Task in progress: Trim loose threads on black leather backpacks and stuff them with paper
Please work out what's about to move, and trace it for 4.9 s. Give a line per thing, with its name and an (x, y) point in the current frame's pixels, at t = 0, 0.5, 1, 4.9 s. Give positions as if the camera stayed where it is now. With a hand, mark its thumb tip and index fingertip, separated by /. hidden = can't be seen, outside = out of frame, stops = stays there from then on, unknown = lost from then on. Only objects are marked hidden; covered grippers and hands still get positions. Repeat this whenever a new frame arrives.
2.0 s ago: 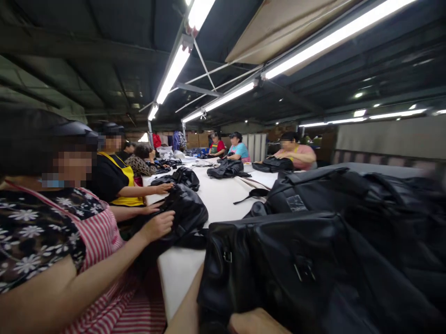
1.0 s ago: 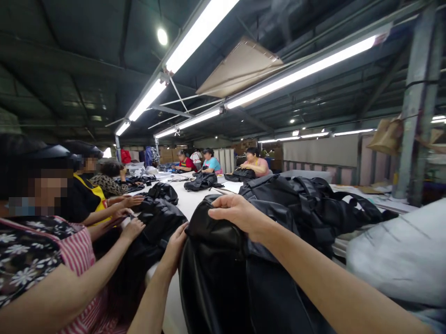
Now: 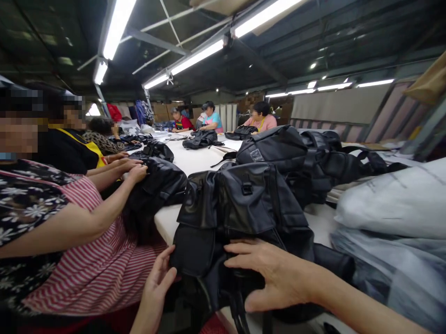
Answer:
black leather backpack: (240, 227) (241, 228) (231, 219) (231, 213)
left hand: (176, 265)/(172, 248) (212, 268)/(197, 243) (175, 226)/(177, 208) (353, 260)/(327, 214)
right hand: (244, 304)/(222, 267) (261, 225)/(255, 225) (271, 178)/(271, 175) (311, 205)/(307, 205)

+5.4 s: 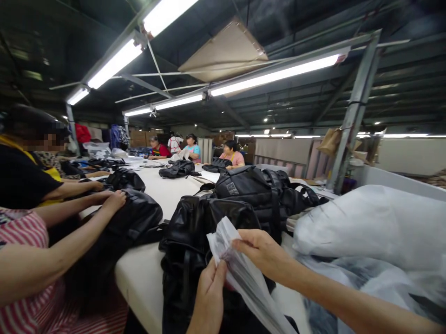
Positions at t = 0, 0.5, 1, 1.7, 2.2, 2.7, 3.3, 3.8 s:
black leather backpack: (202, 250) (202, 250) (202, 250) (222, 264) (221, 269) (224, 259) (221, 260) (221, 262)
translucent plastic bag: (244, 274) (219, 289) (203, 299) (199, 314) (206, 307) (212, 299) (207, 308) (202, 315)
left hand: (226, 256)/(232, 256) (212, 289)/(205, 280) unknown
right hand: (233, 241)/(237, 254) (218, 224)/(225, 232) (182, 251)/(183, 253) (226, 247)/(222, 250) (224, 262)/(222, 267) (229, 243)/(228, 248) (231, 290)/(227, 265) (223, 258)/(222, 262)

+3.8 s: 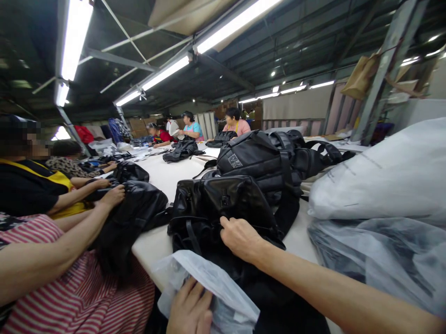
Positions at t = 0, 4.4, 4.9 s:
black leather backpack: (223, 241) (213, 214) (223, 250)

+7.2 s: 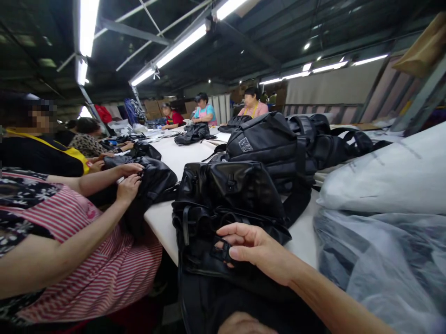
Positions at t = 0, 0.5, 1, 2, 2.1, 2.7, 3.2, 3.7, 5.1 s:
black leather backpack: hidden (229, 232) (232, 233) (231, 240) (230, 240) (231, 240) (231, 240) (230, 238) (219, 212)
black plastic buckle: (224, 252) (241, 269) (234, 308) outside outside outside outside (222, 318) (250, 193)
right hand: (226, 258)/(217, 238) (236, 257)/(230, 262) (230, 296)/(222, 306) outside outside outside outside (223, 327)/(220, 321) (260, 202)/(262, 205)

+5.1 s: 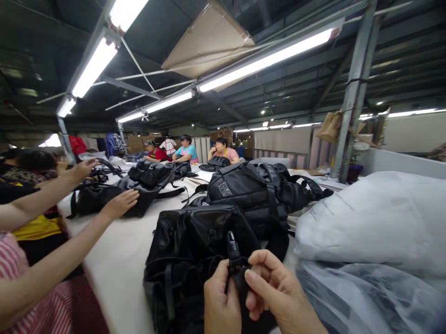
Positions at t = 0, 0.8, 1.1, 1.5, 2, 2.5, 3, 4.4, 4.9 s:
black leather backpack: (202, 274) (207, 266) (206, 265) (208, 264) (208, 263) (206, 264) (209, 264) (214, 274) (218, 282)
black plastic buckle: (235, 252) (241, 257) (239, 256) (238, 259) (236, 258) (239, 260) (235, 265) (252, 302) (256, 313)
left hand: (237, 274)/(246, 274) (242, 279)/(250, 276) (242, 278)/(250, 275) (241, 283)/(249, 275) (237, 285)/(239, 267) (236, 282)/(240, 271) (230, 277)/(234, 272) (245, 321)/(244, 303) (244, 327)/(247, 310)
right hand: (246, 269)/(247, 267) (244, 269)/(249, 261) (243, 269)/(245, 259) (244, 267)/(245, 268) (238, 282)/(241, 270) (241, 281)/(246, 280) (243, 284)/(236, 289) (267, 306)/(264, 314) (271, 318)/(268, 324)

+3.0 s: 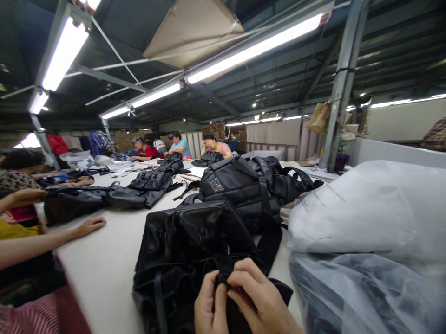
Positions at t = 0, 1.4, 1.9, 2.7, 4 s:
black leather backpack: (199, 269) (205, 281) (208, 289) stops
black plastic buckle: (226, 268) (245, 307) (250, 319) (247, 315) (245, 315)
left hand: (222, 282)/(226, 274) (238, 329)/(237, 307) outside/(240, 315) (241, 321)/(243, 307) (244, 333)/(242, 314)
right hand: (235, 289)/(228, 296) (261, 312)/(257, 322) (265, 326)/(262, 333) (260, 320)/(258, 325) (261, 311)/(257, 317)

